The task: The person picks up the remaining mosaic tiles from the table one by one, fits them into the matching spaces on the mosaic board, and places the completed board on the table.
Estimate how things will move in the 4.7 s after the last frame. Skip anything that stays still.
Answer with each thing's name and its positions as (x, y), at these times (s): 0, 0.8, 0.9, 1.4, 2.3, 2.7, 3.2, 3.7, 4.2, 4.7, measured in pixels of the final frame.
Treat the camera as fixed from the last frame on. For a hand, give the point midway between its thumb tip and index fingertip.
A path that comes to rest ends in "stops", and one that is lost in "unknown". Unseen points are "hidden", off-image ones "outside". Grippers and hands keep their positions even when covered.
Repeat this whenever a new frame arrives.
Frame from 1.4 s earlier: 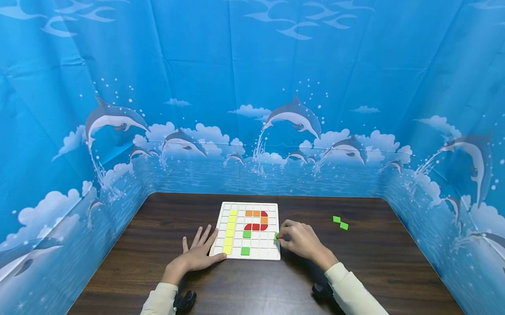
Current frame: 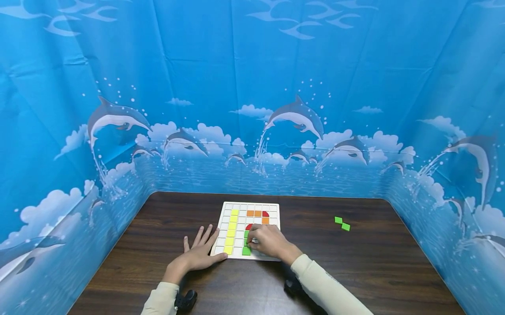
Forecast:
right hand: (242, 245) (243, 246) (243, 246) (244, 246) (259, 242) (281, 233) (304, 226) (328, 216) (332, 221) (332, 224)

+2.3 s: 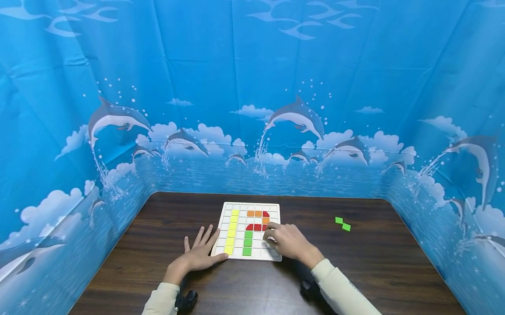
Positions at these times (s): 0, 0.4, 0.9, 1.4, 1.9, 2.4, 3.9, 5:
green square tile: (339, 220) (339, 220) (338, 220) (338, 220) (338, 220) (336, 220) (326, 222) (300, 226)
right hand: (260, 242) (281, 233) (305, 227) (329, 216) (332, 222) (332, 224) (321, 227) (296, 230)

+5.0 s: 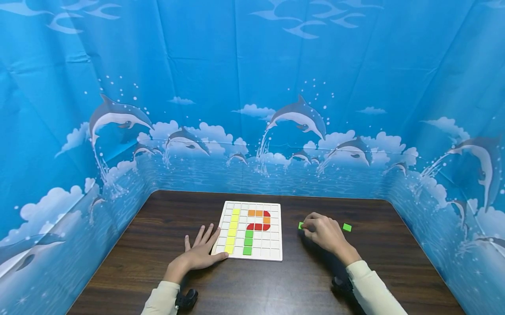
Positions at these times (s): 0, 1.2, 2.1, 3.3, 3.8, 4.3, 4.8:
green square tile: (301, 226) (265, 243) (257, 251) stops
right hand: (297, 231) (261, 246) (251, 255) (261, 248) (281, 237) (306, 227) (331, 224)

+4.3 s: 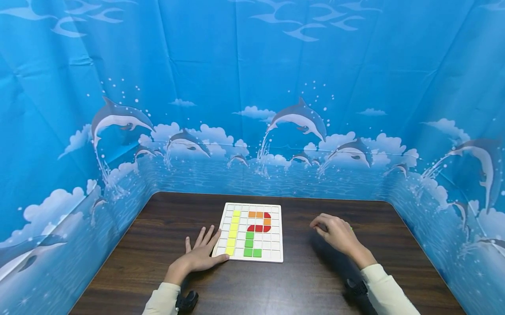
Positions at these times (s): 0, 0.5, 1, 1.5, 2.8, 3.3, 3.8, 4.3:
green square tile: (348, 229) (348, 229) (347, 229) (347, 228) (331, 229) (318, 228) (307, 231) (295, 234)
right hand: (307, 229) (332, 226) (344, 232) (344, 232) (328, 233) (315, 234) (303, 237) (292, 239)

